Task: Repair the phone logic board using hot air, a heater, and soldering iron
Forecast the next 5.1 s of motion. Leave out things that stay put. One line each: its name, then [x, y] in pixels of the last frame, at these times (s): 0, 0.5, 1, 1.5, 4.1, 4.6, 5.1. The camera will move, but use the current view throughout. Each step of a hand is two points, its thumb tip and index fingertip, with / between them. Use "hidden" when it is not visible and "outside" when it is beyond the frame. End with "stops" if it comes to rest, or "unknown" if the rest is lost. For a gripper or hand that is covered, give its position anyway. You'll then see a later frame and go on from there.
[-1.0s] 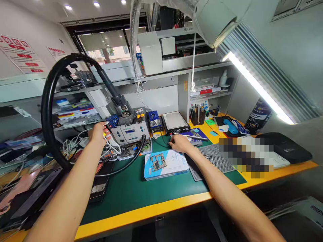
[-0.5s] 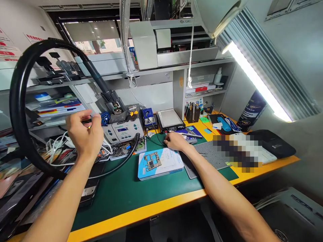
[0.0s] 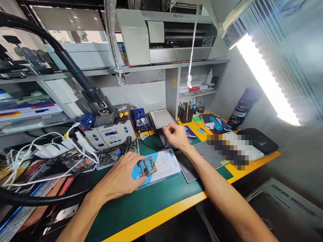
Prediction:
right hand: [164, 128]/[165, 134] [174, 121]/[176, 129] [179, 140]/[181, 139] [175, 137]/[176, 134] [200, 89]/[201, 89] [207, 93]/[208, 94] [192, 92]/[195, 91]

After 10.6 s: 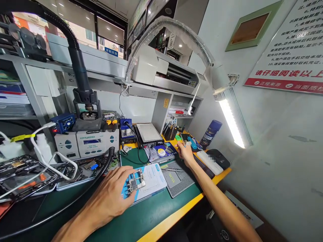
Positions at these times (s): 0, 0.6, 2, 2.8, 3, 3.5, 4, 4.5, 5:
phone logic board: [135, 182] [133, 179] [126, 164] [122, 167] [114, 167] [117, 170] [119, 171] stops
blue-handled precision knife: [182, 141] [157, 149] [146, 154] [145, 154] [153, 146] [146, 167] stops
left hand: [130, 187]/[136, 172] [128, 185]/[135, 166] [110, 153]/[125, 150] [115, 151]/[128, 149] [109, 152]/[122, 149] [113, 156]/[126, 154] [114, 157]/[127, 156] stops
right hand: [176, 140]/[175, 146] [156, 148]/[152, 145] [134, 162]/[137, 157] [136, 156]/[134, 157] [145, 144]/[142, 152] [134, 168]/[130, 173] [135, 167]/[131, 174] stops

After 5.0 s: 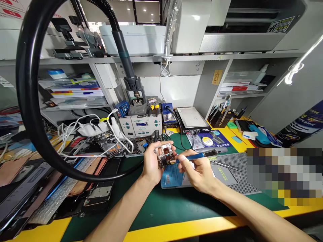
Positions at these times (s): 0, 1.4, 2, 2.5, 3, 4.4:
blue-handled precision knife: [195, 157] [186, 170] [190, 167] [189, 166] [193, 161] [192, 155]
right hand: [180, 156]/[178, 163] [173, 168]/[171, 171] [175, 165]/[174, 170] [175, 164]/[173, 168] [177, 158]/[176, 164] [177, 156]/[175, 160]

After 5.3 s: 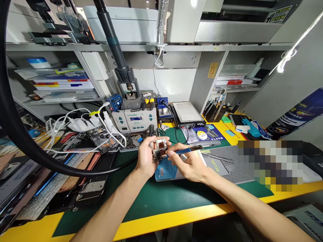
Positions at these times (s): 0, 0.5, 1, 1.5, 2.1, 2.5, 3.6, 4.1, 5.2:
blue-handled precision knife: [183, 151] [184, 149] [186, 147] [183, 146] [187, 145] [198, 142] [181, 150] [174, 141] [179, 143]
right hand: [170, 153]/[168, 157] [170, 150]/[168, 156] [171, 146]/[168, 152] [170, 147]/[167, 148] [173, 145]/[171, 150] [185, 138]/[184, 144] [168, 148]/[166, 161] [161, 145]/[161, 148] [166, 148]/[161, 147]

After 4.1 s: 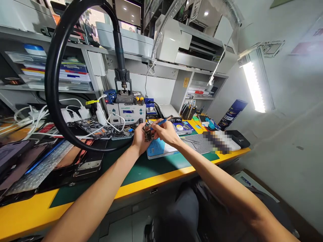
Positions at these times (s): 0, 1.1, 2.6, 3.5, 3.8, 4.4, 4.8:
phone logic board: [149, 132] [149, 132] [151, 130] [152, 124] [159, 121] stops
blue-handled precision knife: [161, 122] [164, 124] [166, 126] [172, 124] [175, 123] [170, 130] [168, 132]
left hand: [146, 123]/[154, 123] [145, 123]/[152, 123] [148, 121]/[157, 123] [147, 116]/[157, 118] [155, 114]/[164, 117] [153, 115]/[162, 117] [153, 115]/[161, 117]
right hand: [152, 126]/[152, 128] [155, 129]/[152, 128] [158, 128]/[155, 128] [164, 124]/[161, 123] [167, 122]/[164, 121] [163, 129]/[160, 124] [163, 131]/[159, 127]

